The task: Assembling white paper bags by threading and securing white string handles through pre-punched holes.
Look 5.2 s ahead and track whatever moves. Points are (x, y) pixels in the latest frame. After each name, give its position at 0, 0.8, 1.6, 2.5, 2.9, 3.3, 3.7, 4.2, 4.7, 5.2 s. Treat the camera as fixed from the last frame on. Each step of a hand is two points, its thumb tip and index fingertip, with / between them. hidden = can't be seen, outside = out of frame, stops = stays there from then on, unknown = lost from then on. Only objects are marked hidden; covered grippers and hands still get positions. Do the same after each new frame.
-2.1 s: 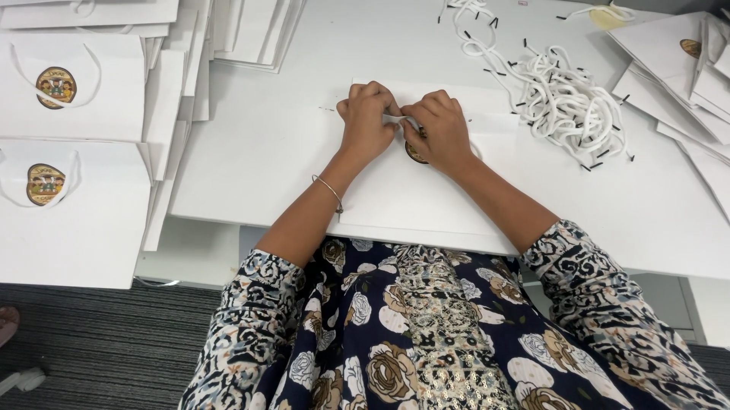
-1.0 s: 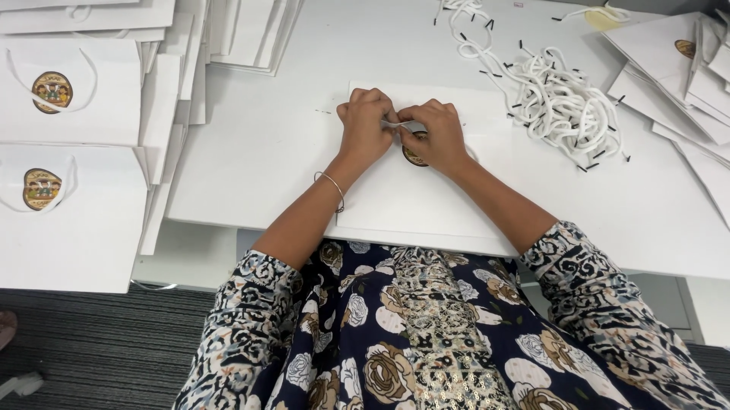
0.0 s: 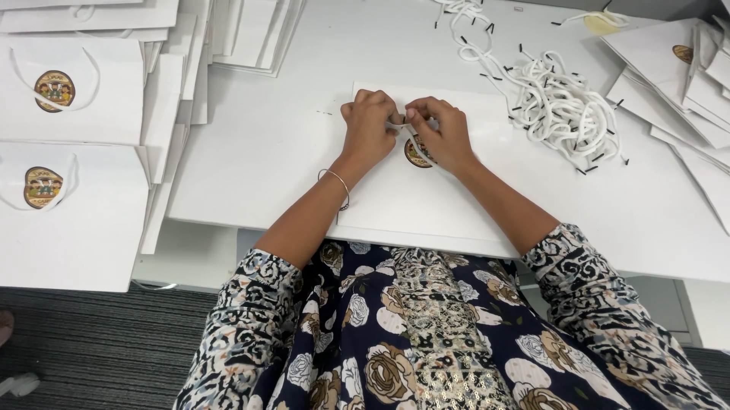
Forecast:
white paper bag with logo: (424, 175) (425, 177) (432, 174) (440, 168) stops
white string handle: (424, 155) (426, 160) (435, 159) (447, 165) (450, 166) (455, 203) (446, 199) (462, 190) (466, 184) (467, 181)
left hand: (392, 134)/(396, 129) (399, 136)/(397, 126) (402, 126)/(410, 110) (435, 212)/(444, 148) (440, 215)/(442, 124) (454, 201)/(441, 121) (450, 190)/(440, 123) (447, 204)/(442, 127) (457, 197)/(443, 122) (457, 193)/(445, 118)
right hand: (407, 114)/(410, 110) (413, 118)/(427, 120) (420, 122)/(418, 138) (465, 112)/(481, 114) (466, 113)/(466, 108) (476, 113)/(471, 110) (450, 190)/(444, 177) (471, 183)/(472, 173) (459, 160)/(470, 151) (483, 146)/(484, 134)

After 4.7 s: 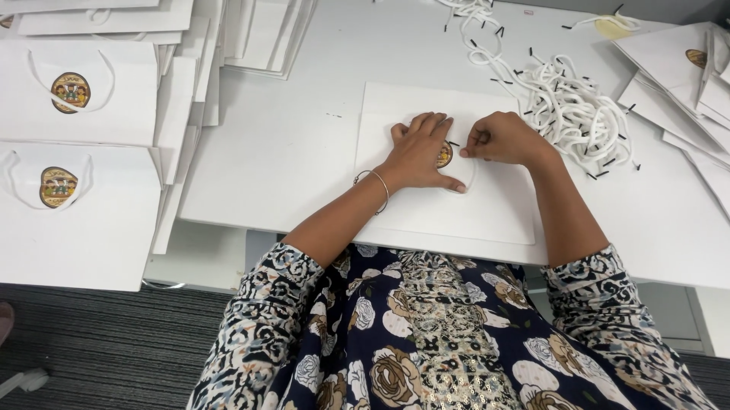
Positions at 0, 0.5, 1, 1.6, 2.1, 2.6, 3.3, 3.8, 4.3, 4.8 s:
white string handle: (470, 183) (471, 180) (471, 180) (469, 184) (467, 188) (465, 199) (456, 186) (464, 195) (472, 189) (461, 169)
left hand: (461, 197)/(447, 121) (461, 192)/(450, 118) (461, 193)/(452, 117) (458, 189)/(457, 133) (458, 188)/(456, 143) (447, 151)/(457, 145) (436, 139)/(447, 134) (435, 143)/(443, 140) (442, 147)/(442, 133) (436, 143)/(435, 102)
right hand: (463, 160)/(474, 151) (487, 146)/(489, 134) (486, 131)/(488, 127) (480, 136)/(484, 127) (481, 142)/(476, 128) (482, 135)/(482, 131) (474, 134)/(492, 136) (483, 158)/(488, 161) (465, 153)/(469, 116) (465, 132)/(472, 103)

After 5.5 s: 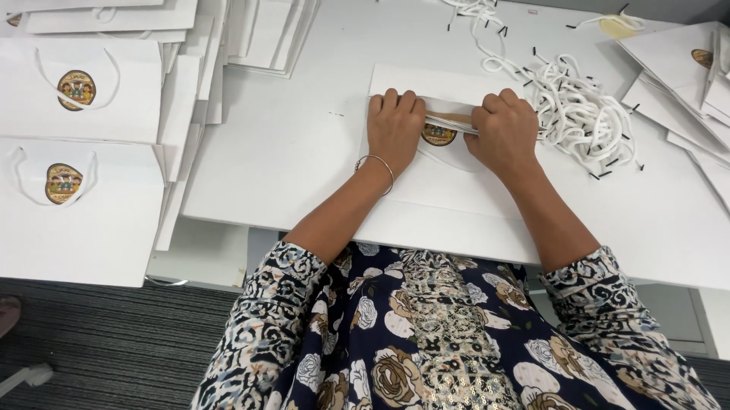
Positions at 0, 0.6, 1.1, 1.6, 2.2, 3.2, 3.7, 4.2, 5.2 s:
white string handle: (454, 166) (451, 168) (457, 171) (458, 180) stops
white string handle: hidden hidden hidden (508, 70) (506, 64) (435, 83) (420, 83) (417, 88) (421, 91)
left hand: (409, 112)/(412, 111) (415, 121)/(414, 108) (435, 124)/(422, 123) (418, 122)/(412, 131) (410, 128)/(406, 118) (410, 126)/(406, 117) (411, 126)/(406, 118) (411, 126)/(407, 117) (414, 117)/(409, 122)
right hand: (474, 129)/(477, 124) (463, 135)/(480, 128) (472, 138)/(474, 136) (500, 91)/(501, 77) (478, 36)/(474, 31) (435, 97)/(425, 82) (415, 93)/(408, 81) (416, 99)/(408, 86) (418, 102)/(410, 94)

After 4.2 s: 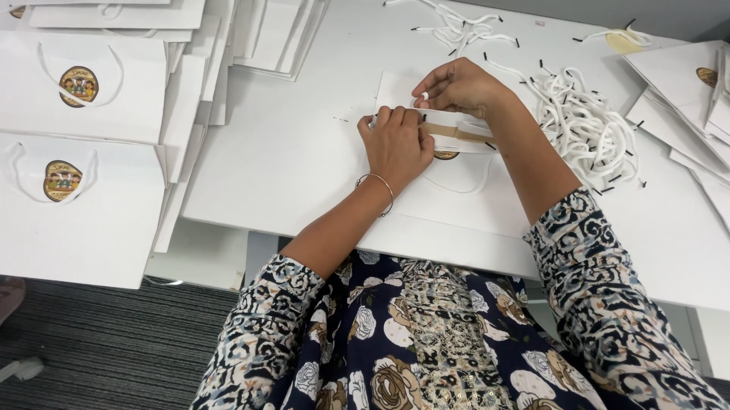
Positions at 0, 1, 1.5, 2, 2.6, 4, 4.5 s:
white string handle: (429, 96) (433, 99) (431, 98) (438, 88) (453, 79) (449, 95) (451, 97)
left hand: (421, 133)/(417, 124) (424, 125)/(420, 129) (417, 127)/(415, 128) (421, 127)/(419, 118) (449, 147)/(476, 128) (442, 167)/(468, 153) (441, 169)/(467, 153)
right hand: (427, 106)/(420, 93) (429, 109)/(422, 101) (432, 101)/(426, 93) (441, 90)/(437, 83) (464, 71)/(463, 51) (470, 103)/(457, 93) (466, 102)/(455, 91)

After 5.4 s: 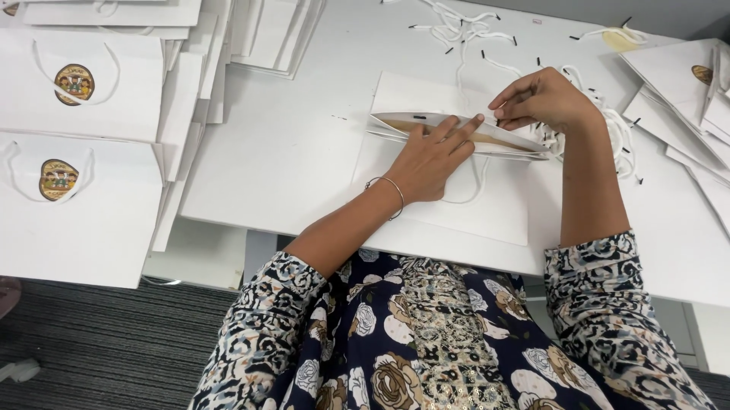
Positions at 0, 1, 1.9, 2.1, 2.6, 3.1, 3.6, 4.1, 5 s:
white paper bag with logo: (449, 163) (450, 163) (449, 162) (449, 162) (449, 161) (449, 161) (447, 162) (504, 54) (419, 78)
white string handle: (469, 200) (469, 201) (469, 199) (471, 199) (471, 199) (472, 197) (471, 178) (496, 60) (423, 99)
white string handle: (470, 100) (469, 103) (471, 101) (470, 102) (477, 105) (507, 90) hidden hidden (509, 67)
left hand: (440, 168)/(462, 150) (438, 173)/(464, 147) (438, 174)/(464, 141) (438, 173)/(463, 140) (438, 173)/(465, 140) (437, 172)/(459, 142) (449, 155)/(471, 120) (429, 105)/(378, 61) (392, 102)/(384, 81)
right hand: (500, 113)/(496, 106) (499, 119)/(494, 108) (493, 131)/(488, 122) (492, 128)/(489, 123) (490, 113)/(486, 108) (528, 86)/(535, 76) (496, 147)/(482, 116) (528, 82)/(526, 68) (532, 83)/(532, 78)

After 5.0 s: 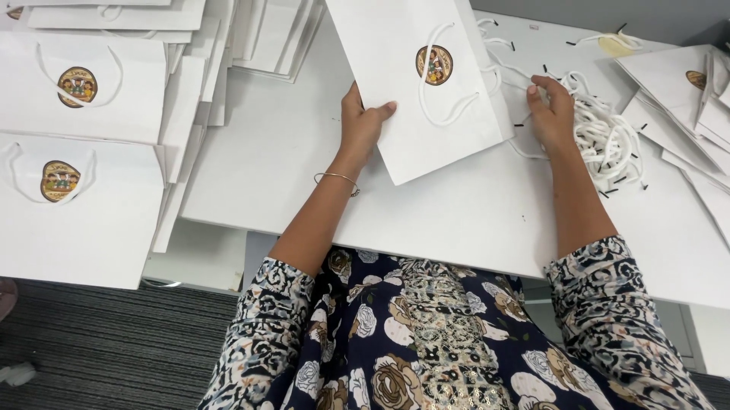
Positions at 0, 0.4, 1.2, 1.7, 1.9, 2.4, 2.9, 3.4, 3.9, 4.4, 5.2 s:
white paper bag with logo: (420, 80) (434, 91) (353, 35) hidden hidden hidden hidden hidden hidden hidden hidden
white string handle: (423, 100) (435, 112) (374, 36) hidden hidden hidden hidden hidden hidden hidden hidden
white string handle: (509, 71) (537, 88) hidden hidden hidden hidden hidden hidden hidden hidden hidden
white paper bag without handles: hidden hidden hidden hidden hidden hidden hidden outside outside outside (493, 105)
left hand: (393, 104)/(385, 83) (398, 111)/(394, 84) (307, 40)/(286, 20) unknown
right hand: (532, 86)/(532, 82) (550, 89)/(552, 82) (525, 92)/(519, 96) (526, 102)/(520, 105) (523, 102)/(519, 105) (531, 102)/(527, 99) (683, 116)/(691, 105) outside outside outside (469, 186)/(463, 177)

